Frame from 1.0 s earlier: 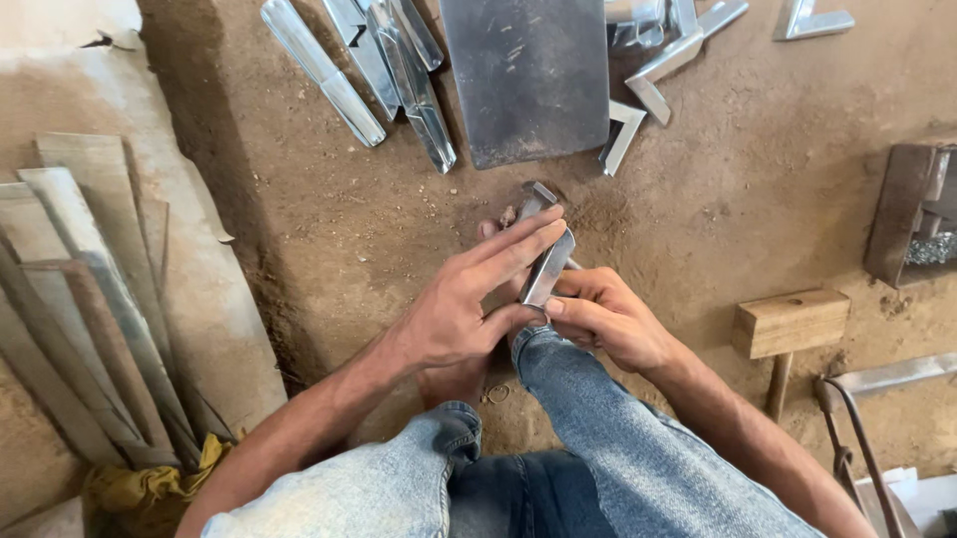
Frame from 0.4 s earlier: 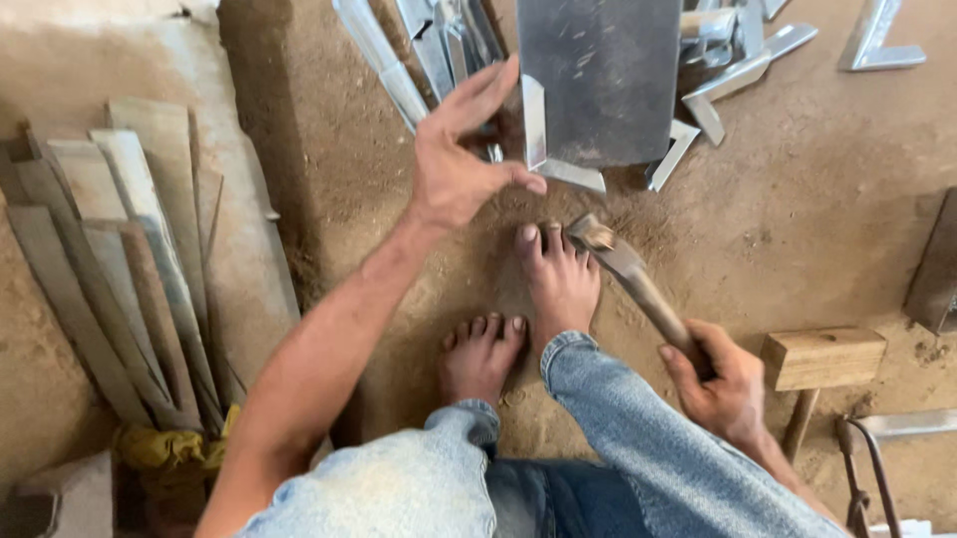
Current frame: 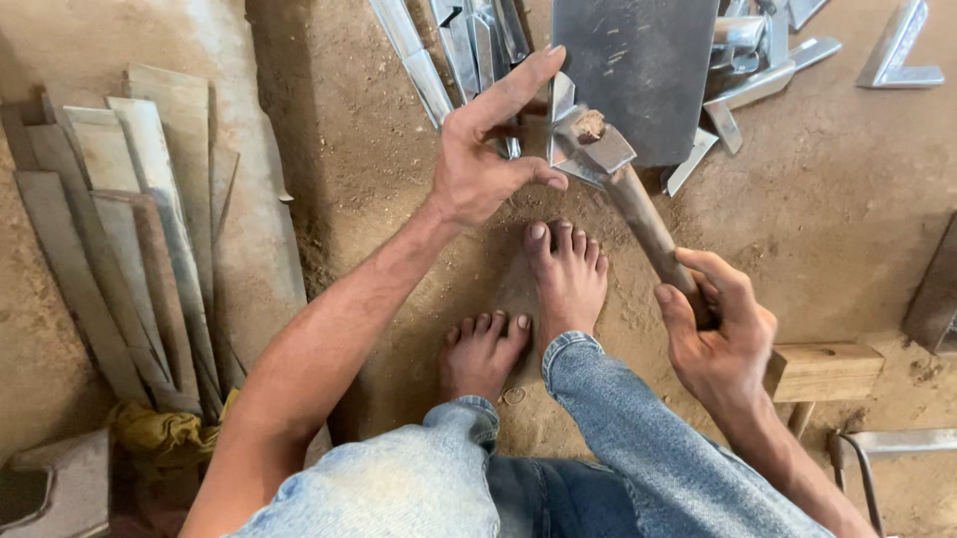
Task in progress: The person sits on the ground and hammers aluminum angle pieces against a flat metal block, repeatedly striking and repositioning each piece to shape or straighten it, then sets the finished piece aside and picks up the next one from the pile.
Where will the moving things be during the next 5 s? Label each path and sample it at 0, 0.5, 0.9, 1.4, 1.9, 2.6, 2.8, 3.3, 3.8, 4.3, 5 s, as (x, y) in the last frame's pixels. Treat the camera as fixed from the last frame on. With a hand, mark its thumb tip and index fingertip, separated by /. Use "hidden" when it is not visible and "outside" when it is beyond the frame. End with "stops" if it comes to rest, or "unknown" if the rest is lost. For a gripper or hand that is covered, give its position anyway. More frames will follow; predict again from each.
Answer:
L-shaped aluminum corner piece: (559, 143) (560, 114) (555, 142) (555, 125) (628, 42) (619, 190) (618, 184) (599, 81) (600, 77) (600, 73) (628, 78)
steel hammer with wooden handle: (634, 203) (622, 214) (628, 210) (622, 206) (755, 195) (798, 202) (797, 202) (750, 142) (723, 104) (668, 183) (784, 246)
left hand: (576, 175)/(572, 35) (574, 176)/(568, 37) (578, 175)/(574, 35) (571, 169)/(572, 38) (637, 106)/outside (621, 252)/(634, 147) (619, 245)/(627, 129) (604, 194)/outside (605, 193)/outside (592, 208)/outside (652, 179)/outside
right hand: (668, 291)/(693, 257) (667, 295)/(693, 265) (665, 298)/(690, 268) (668, 296)/(690, 263) (720, 309)/(786, 268) (829, 351)/(883, 278) (835, 345)/(884, 275) (764, 257)/(825, 207) (736, 221)/(787, 161) (704, 265)/(728, 237) (772, 295)/(804, 292)

